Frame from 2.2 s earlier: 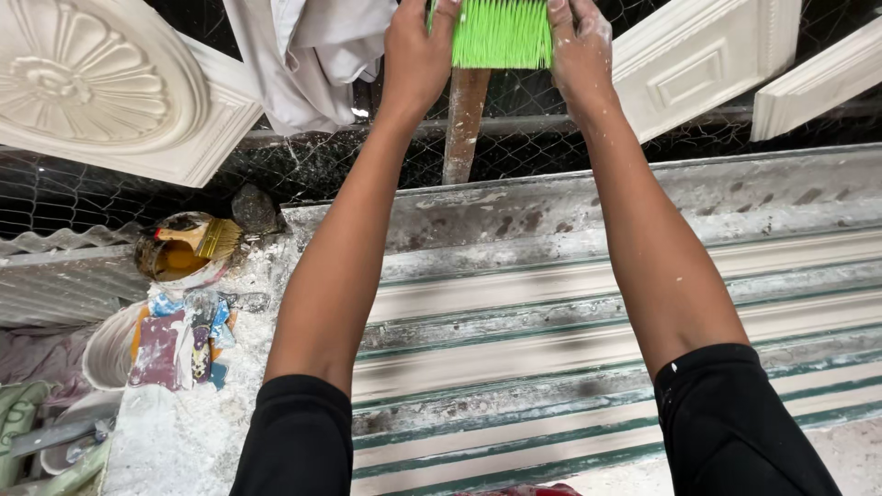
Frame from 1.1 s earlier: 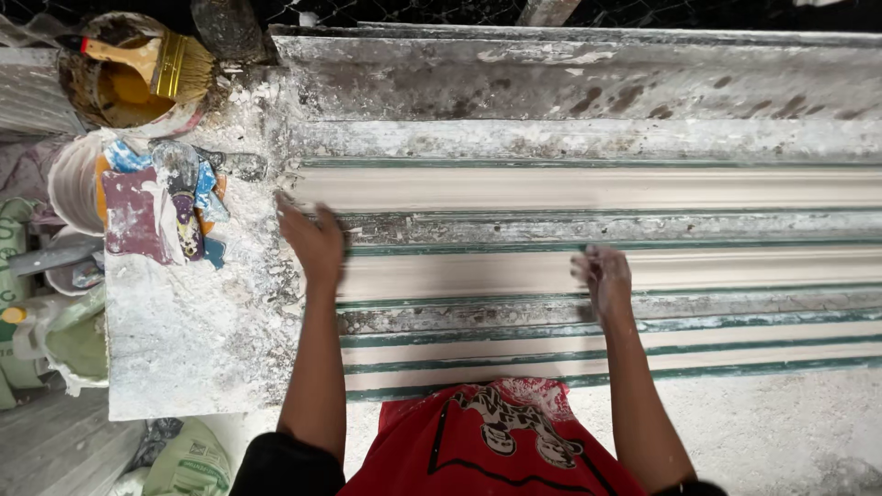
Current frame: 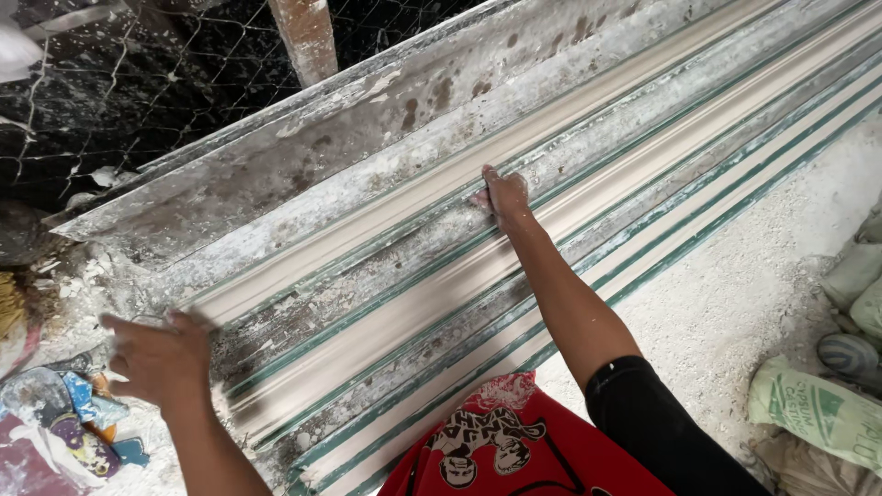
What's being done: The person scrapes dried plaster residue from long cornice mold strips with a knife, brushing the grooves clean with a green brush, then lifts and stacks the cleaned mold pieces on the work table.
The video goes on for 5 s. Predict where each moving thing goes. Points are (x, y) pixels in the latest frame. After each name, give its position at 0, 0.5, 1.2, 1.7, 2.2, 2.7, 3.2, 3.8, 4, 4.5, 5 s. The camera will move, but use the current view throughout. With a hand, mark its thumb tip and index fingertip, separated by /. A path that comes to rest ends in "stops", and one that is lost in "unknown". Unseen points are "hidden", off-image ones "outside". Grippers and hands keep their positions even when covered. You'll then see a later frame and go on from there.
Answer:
long cornice mold with cream plaster: (482, 161) (496, 134) (477, 152) (477, 208) (466, 193) (470, 175) (465, 172) (440, 156) stops
long green-edged cornice mold with cream plaster: (489, 263) (489, 263) (489, 263) (489, 263) (489, 263) (489, 263) (489, 263) (489, 263) (483, 238) (507, 232) (517, 234)
left hand: (187, 311)/(119, 320) (395, 202)/(393, 173) (374, 219)/(385, 188) (402, 285)/(404, 250) (395, 241)/(398, 227) (392, 198)/(375, 182) (382, 193)/(370, 176) (299, 365)/(277, 361) (238, 418)/(203, 439) (225, 394)/(204, 420) (235, 392)/(191, 416)
right hand: (485, 159)/(493, 177) (466, 148)/(465, 152) (599, 68)/(584, 81) (612, 122)/(606, 137) (613, 97)/(619, 100) (577, 53)/(614, 53) (560, 73)/(587, 56) (563, 223)/(557, 235) (550, 231)/(546, 240) (525, 245)/(541, 233) (536, 224)/(538, 240)

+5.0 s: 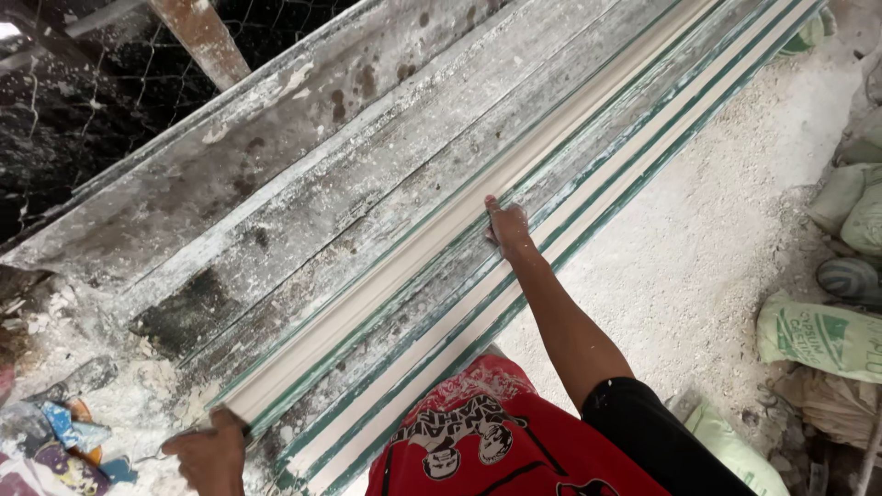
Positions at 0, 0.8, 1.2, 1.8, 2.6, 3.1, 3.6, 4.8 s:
long green-edged cornice mold with cream plaster: (475, 209) (489, 172) (507, 165) (523, 200) (455, 209) (435, 210) (424, 212) (424, 212)
long green and white striped double-groove mold: (503, 289) (503, 289) (503, 289) (503, 289) (503, 289) (503, 289) (489, 284) (515, 229)
left hand: (221, 407)/(182, 438) (401, 272)/(393, 237) (394, 291)/(396, 251) (363, 366)/(369, 322) (362, 265)/(355, 250) (362, 254)/(347, 232) (393, 381)/(365, 368) (397, 354)/(385, 345)
right hand: (486, 194)/(493, 209) (512, 196)/(507, 186) (595, 89)/(603, 107) (582, 143)/(607, 150) (545, 74)/(569, 72) (491, 135)/(498, 115) (543, 245)/(552, 229) (560, 192)/(547, 211)

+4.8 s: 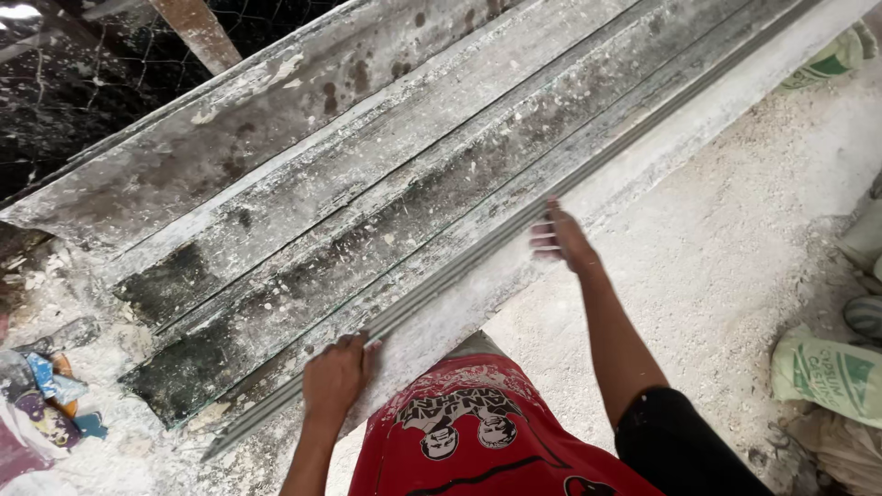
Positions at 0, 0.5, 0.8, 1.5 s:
long green and white striped double-groove mold: (503, 231) (515, 238) (507, 281) (481, 268)
left hand: (372, 344)/(363, 336) (369, 371)/(363, 351) (326, 436)/(323, 412) (354, 337)/(341, 333)
right hand: (550, 197)/(538, 216) (570, 195)/(561, 208) (549, 251)/(540, 260) (518, 184)/(549, 165)

